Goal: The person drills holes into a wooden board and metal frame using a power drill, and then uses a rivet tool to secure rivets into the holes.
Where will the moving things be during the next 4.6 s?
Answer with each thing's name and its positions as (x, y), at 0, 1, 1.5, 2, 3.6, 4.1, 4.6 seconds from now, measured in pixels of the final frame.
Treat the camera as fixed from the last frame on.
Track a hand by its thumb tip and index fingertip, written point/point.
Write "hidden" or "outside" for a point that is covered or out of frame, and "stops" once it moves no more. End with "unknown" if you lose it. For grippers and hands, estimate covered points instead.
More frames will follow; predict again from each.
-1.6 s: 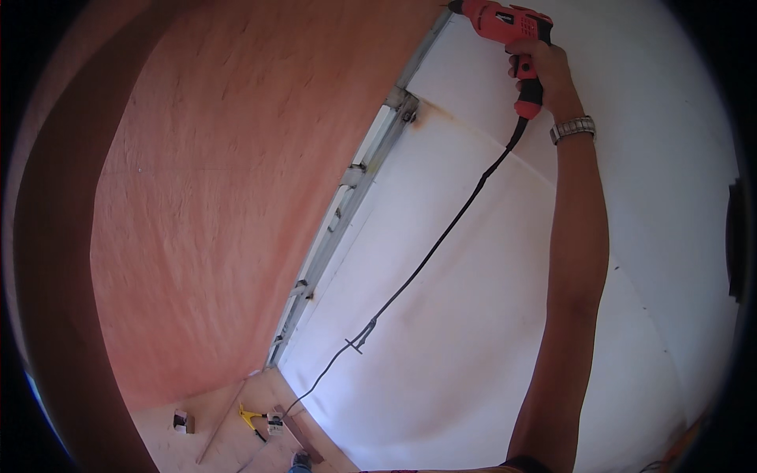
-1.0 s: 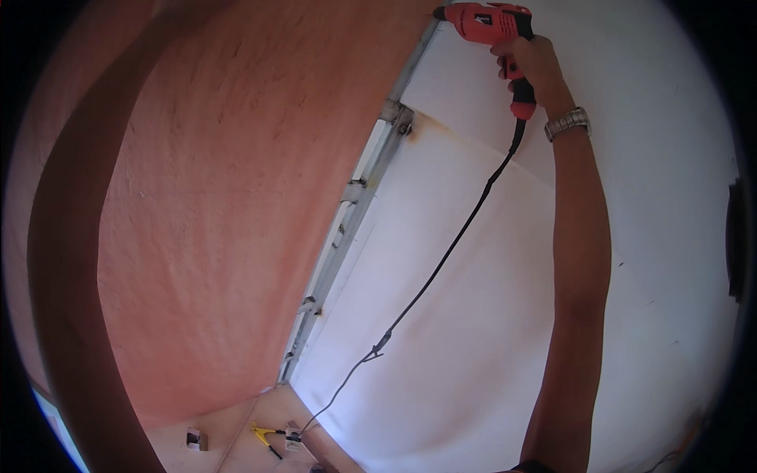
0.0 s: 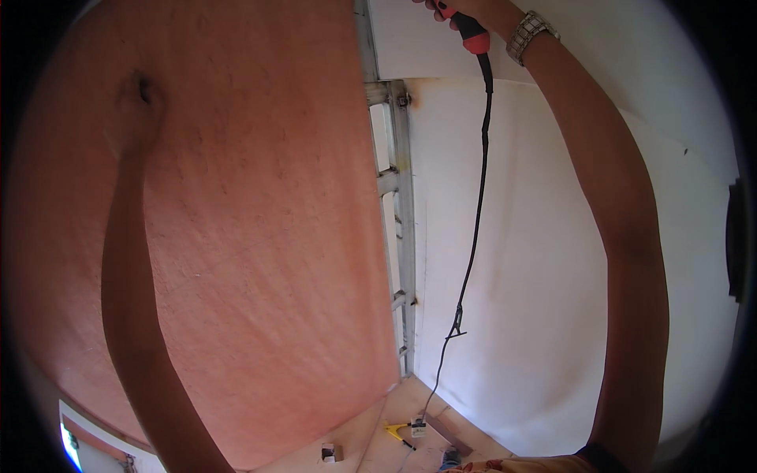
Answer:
red corded power drill: (466, 24) (482, 22) (481, 30) (479, 38) (428, 322) (429, 432) (431, 456)
right hand: outside/(432, 0) outside outside outside (449, 341)/(447, 330) (437, 438)/(440, 430) (437, 463)/(439, 460)

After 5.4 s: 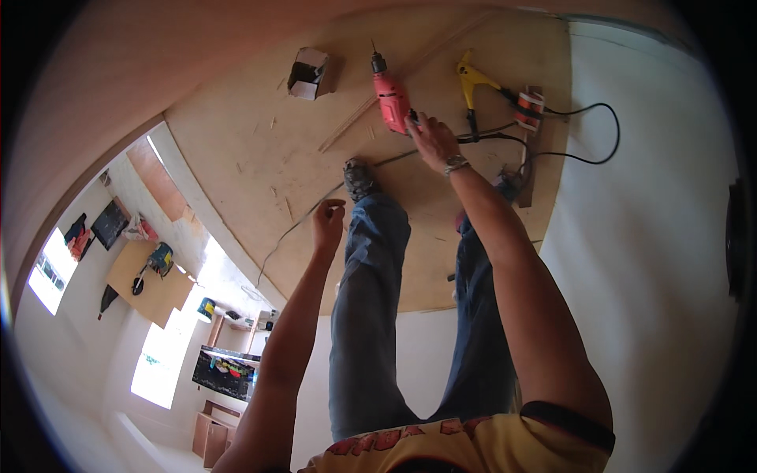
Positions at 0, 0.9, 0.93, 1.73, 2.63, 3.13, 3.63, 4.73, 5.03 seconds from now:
yellow hand rivet gun: (472, 80) (473, 72) (471, 70) (452, 232) (514, 272) hidden hidden hidden hidden
left hand: (340, 208)/(343, 203) (303, 73)/(301, 73) (301, 73)/(299, 73) (300, 86)/(295, 83) (307, 305)/(338, 304) outside outside unknown
right hand: (421, 140)/(409, 118) (468, 93)/(472, 91) (467, 90)/(470, 88) (438, 251)/(444, 254) (483, 276)/(486, 280) unknown

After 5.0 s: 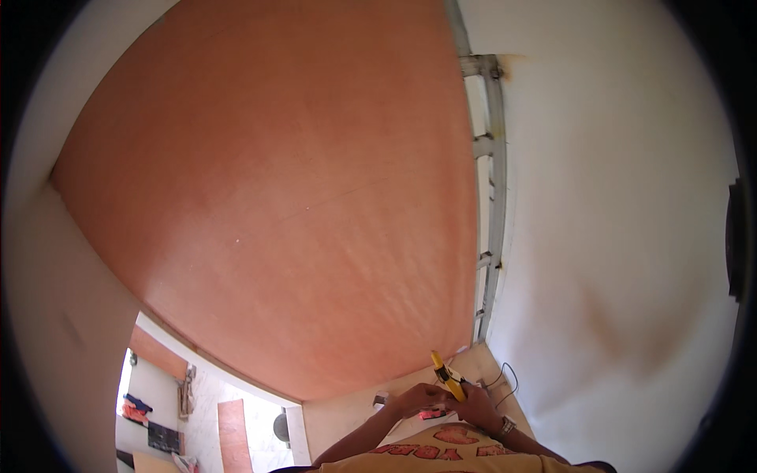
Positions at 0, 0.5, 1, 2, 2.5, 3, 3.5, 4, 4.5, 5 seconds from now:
yellow hand rivet gun: (451, 381) (483, 363) (481, 362) (473, 360) (457, 363) (476, 349) (538, 252) outside outside outside
silver blind rivet: hidden hidden (448, 311) (438, 315) (419, 314) (435, 317) (501, 197) hidden hidden hidden
left hand: (445, 396)/(450, 397) (430, 343)/(435, 329) (449, 313)/(449, 301) (439, 316)/(434, 304) (423, 317)/(418, 305) (428, 313)/(421, 301) (461, 264)/(465, 252) (461, 29)/(456, 50) (461, 14)/(454, 37) (463, 9)/(461, 32)
right hand: (447, 401)/(453, 395) (484, 378)/(482, 388) (489, 375)/(470, 386) (478, 372)/(460, 383) (460, 377)/(446, 386) (483, 363)/(464, 378) (539, 273)/(525, 285) outside/(515, 4) outside outside

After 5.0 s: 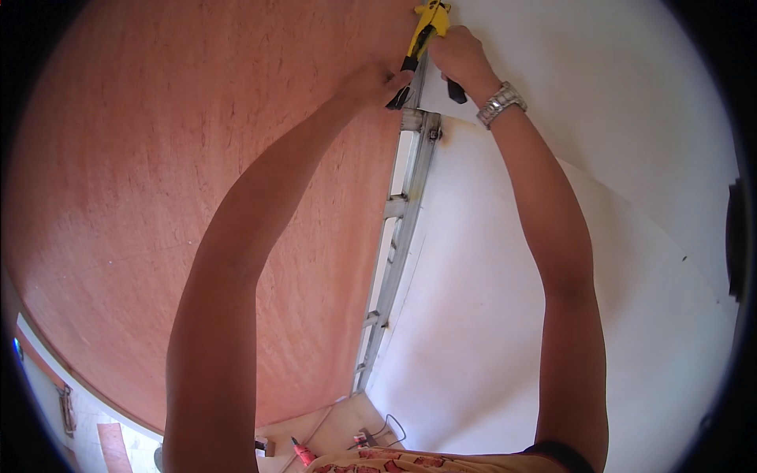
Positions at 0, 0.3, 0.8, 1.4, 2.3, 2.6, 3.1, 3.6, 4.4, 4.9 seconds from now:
left hand: (411, 74)/(398, 94) (412, 78)/(395, 95) (402, 74)/(396, 73) (404, 94)/(391, 95) (400, 77)/(394, 92) (406, 80)/(394, 95) (411, 84)/(393, 99) (412, 73)/(394, 86) (438, 92)/(412, 94) (401, 115)/(392, 128)
right hand: (435, 41)/(440, 55) (429, 30)/(437, 40) (401, 30)/(406, 44) (418, 26)/(418, 41) (400, 34)/(406, 44) (397, 37)/(404, 47) (428, 29)/(437, 38) (405, 26)/(407, 39) (401, 25)/(407, 38) (413, 30)/(417, 47)

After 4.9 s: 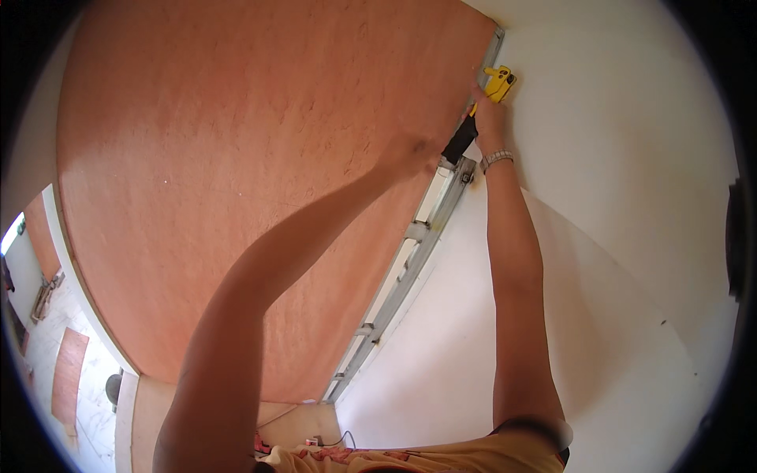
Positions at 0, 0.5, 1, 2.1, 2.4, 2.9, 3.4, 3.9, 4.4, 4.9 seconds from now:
yellow hand rivet gun: (497, 86) (498, 91) (499, 83) (499, 86) (493, 81) (480, 74) (486, 77) (484, 70) (487, 66) (479, 78)
left hand: (445, 153)/(436, 163) (286, 295)/(287, 300) (344, 84)/(345, 81) (348, 92)/(349, 90) (349, 91)/(350, 89) (466, 138)/(447, 148) (403, 53)/(393, 51) (330, 3)/(323, 4) (330, 7)/(318, 14) (329, 9)/(321, 12)
right hand: (475, 85)/(475, 99) (487, 101)/(488, 106) (484, 89)/(486, 96) (488, 91)/(489, 96) (484, 85)/(486, 91) (492, 63)/(481, 77) (459, 95)/(452, 109) (461, 98)/(463, 110) (461, 93)/(458, 103) (462, 99)/(466, 106)

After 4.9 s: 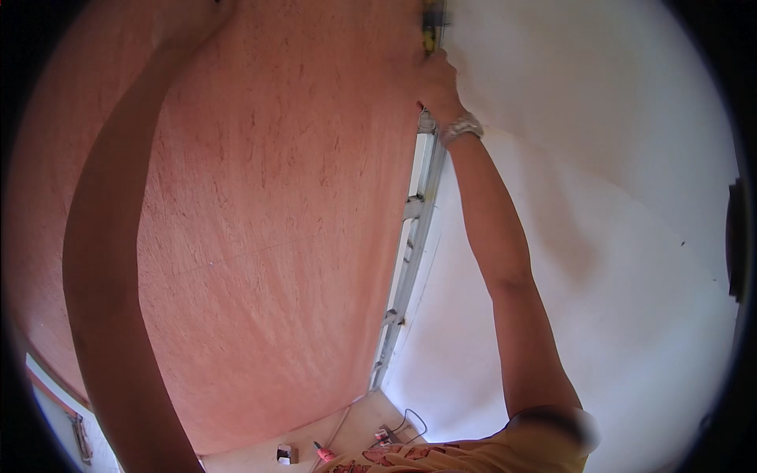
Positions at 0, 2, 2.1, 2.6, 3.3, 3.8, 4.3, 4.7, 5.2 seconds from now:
yellow hand rivet gun: (432, 24) (468, 26) (452, 23) (459, 86) (419, 422) (366, 427) (390, 446) (404, 440) (322, 435)
small bunch of silver rivets: hidden hidden hidden hidden hidden (300, 437) (313, 441) (326, 443) (261, 434)
left hand: outside outside outside outside (294, 451)/(297, 450) (287, 424)/(292, 424) (293, 456)/(300, 458) (304, 436)/(312, 435) (239, 421)/(249, 422)
right hand: (418, 51)/(423, 57) (431, 50)/(420, 69) (429, 49)/(418, 69) (410, 142)/(411, 168) (409, 441)/(419, 442) (349, 450)/(360, 456) outside outside outside

